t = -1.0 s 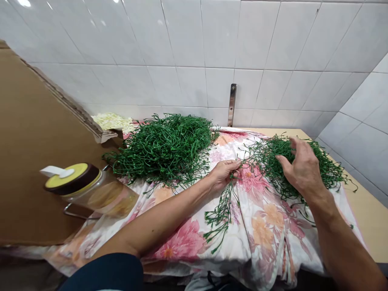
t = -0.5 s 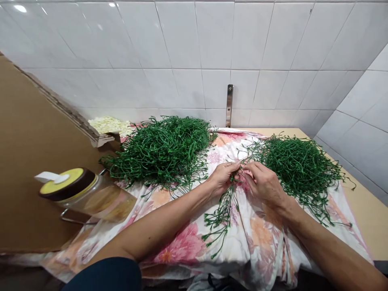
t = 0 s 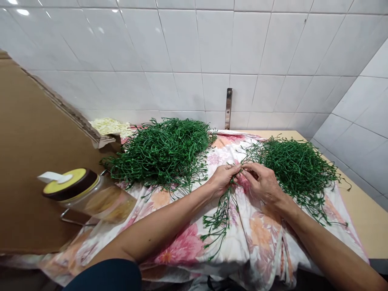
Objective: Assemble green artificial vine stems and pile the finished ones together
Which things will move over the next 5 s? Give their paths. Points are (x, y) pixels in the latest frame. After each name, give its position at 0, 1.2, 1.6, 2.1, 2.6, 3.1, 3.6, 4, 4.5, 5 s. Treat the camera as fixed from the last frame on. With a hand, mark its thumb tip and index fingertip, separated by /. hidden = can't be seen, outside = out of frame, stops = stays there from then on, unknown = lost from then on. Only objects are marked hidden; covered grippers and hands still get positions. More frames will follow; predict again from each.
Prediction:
right hand: (244, 173)/(240, 170) (247, 177)/(246, 180) (260, 164)/(259, 169) (273, 155)/(273, 141) (249, 170)/(247, 169) (249, 170)/(246, 169) (248, 171)/(247, 173) (249, 170)/(245, 171) stops

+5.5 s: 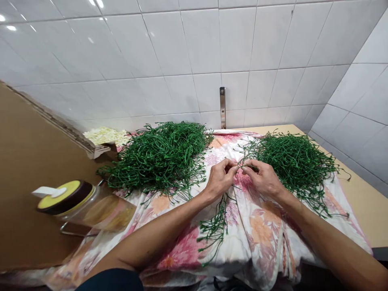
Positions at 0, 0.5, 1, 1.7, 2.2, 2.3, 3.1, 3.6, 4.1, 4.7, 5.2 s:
small bunch of green artificial vine stems: (220, 213) (221, 213) (221, 212) (220, 213) (221, 214) (220, 214) (219, 206) (220, 204) (220, 206) (220, 211) (221, 211)
left hand: (239, 167)/(238, 170) (242, 164)/(238, 169) (243, 165)/(239, 171) (241, 167)/(241, 170) (243, 165)/(240, 170) (244, 165)/(240, 170) (231, 163)/(230, 166) (236, 162)/(232, 167) (238, 163)/(232, 169) (241, 169)/(237, 172) (241, 170)/(238, 173)
right hand: (243, 168)/(241, 170) (244, 165)/(244, 171) (243, 167)/(243, 171) (244, 167)/(242, 174) (241, 169)/(239, 173) (242, 169)/(240, 173) (232, 185)/(232, 190) (241, 170)/(239, 170) (266, 154)/(267, 140) (244, 171)/(239, 169) (243, 172)/(239, 171)

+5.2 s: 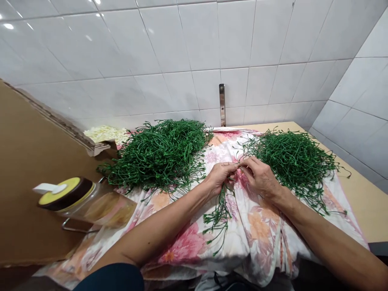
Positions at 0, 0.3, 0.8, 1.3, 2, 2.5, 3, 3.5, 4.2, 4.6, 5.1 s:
small bunch of green artificial vine stems: (220, 207) (220, 208) (220, 207) (221, 207) (222, 206) (218, 185) (219, 190) (224, 187) (224, 184) (218, 185) (221, 192)
left hand: (240, 166)/(237, 170) (240, 167)/(237, 170) (240, 167)/(238, 172) (243, 167)/(237, 173) (241, 165)/(237, 170) (224, 148)/(221, 154) (223, 147)/(226, 154) (228, 145)/(234, 155) (236, 168)/(238, 168) (225, 164)/(223, 169) (230, 165)/(222, 176)
right hand: (242, 169)/(239, 168) (241, 170)/(239, 169) (241, 170)/(240, 169) (242, 171)/(242, 171) (239, 171)/(241, 175) (237, 176)/(239, 180) (266, 129)/(267, 120) (239, 155)/(240, 161) (249, 148)/(248, 154) (241, 156)/(240, 150) (229, 174)/(229, 178)

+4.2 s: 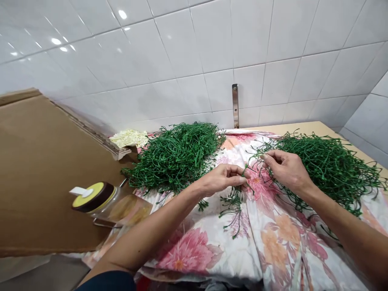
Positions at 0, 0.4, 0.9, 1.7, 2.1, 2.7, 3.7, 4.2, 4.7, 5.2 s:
small bunch of green artificial vine stems: (235, 197) (229, 197) (233, 204) (237, 210) (233, 206) (236, 207) (239, 209) (230, 205) (225, 205) (224, 203)
left hand: (249, 181)/(251, 179) (237, 174)/(234, 178) (242, 176)/(234, 186) (240, 185)/(235, 189) (238, 181)/(231, 185) (236, 183)/(232, 182) (239, 187)/(240, 190) (239, 180)/(235, 186) (239, 183)/(237, 186) (236, 179)/(235, 185)
right hand: (265, 157)/(263, 163) (255, 165)/(254, 158) (242, 184)/(241, 188) (242, 181)/(242, 183) (235, 189)/(237, 190) (237, 183)/(239, 187) (241, 183)/(242, 186) (242, 183)/(244, 183) (245, 180)/(244, 183) (243, 184)/(244, 185)

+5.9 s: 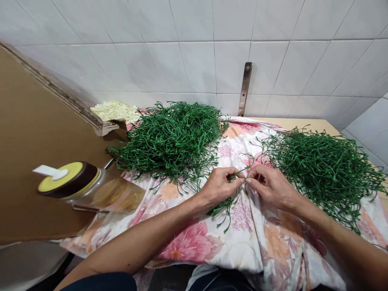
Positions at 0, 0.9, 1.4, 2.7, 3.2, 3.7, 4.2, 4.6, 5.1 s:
small bunch of green artificial vine stems: (227, 203) (226, 204) (226, 204) (238, 196) (238, 199) (238, 198) (238, 200) (231, 198) (230, 200)
left hand: (244, 180)/(246, 182) (247, 180)/(244, 187) (247, 176)/(241, 185) (247, 176)/(242, 177) (247, 177)/(241, 179) stops
right hand: (249, 179)/(250, 183) (247, 185)/(252, 189) (246, 183)/(251, 192) (274, 162)/(269, 156) (246, 175)/(245, 183) (244, 178)/(247, 183) (245, 181)/(250, 184) (244, 183)/(248, 182) (244, 181)/(249, 187)

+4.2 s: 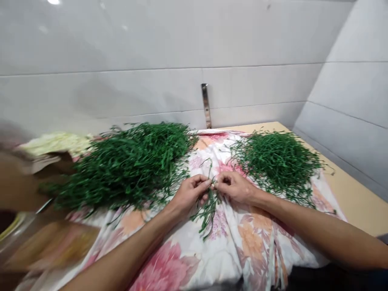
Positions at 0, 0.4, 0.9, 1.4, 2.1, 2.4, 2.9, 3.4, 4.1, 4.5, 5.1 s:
small bunch of green artificial vine stems: (209, 209) (200, 209) (200, 210) (199, 212) (196, 205) (198, 209) (201, 212) stops
left hand: (214, 182)/(210, 187) (210, 180)/(207, 187) (210, 182)/(209, 188) (211, 184)/(209, 189) (206, 177)/(205, 183) (209, 179)/(206, 184) (212, 183)/(208, 186) (209, 180)/(207, 186) (213, 184)/(208, 189) (208, 180)/(205, 187) (210, 181)/(207, 187)
right hand: (213, 187)/(219, 189) (210, 189)/(216, 187) (210, 187)/(218, 192) (210, 191)/(217, 197) (224, 169)/(227, 172) (260, 135)/(264, 121) (210, 191)/(212, 194) (211, 192)/(217, 196) (210, 195)/(219, 203) (207, 191)/(215, 198) (208, 187)/(212, 191)

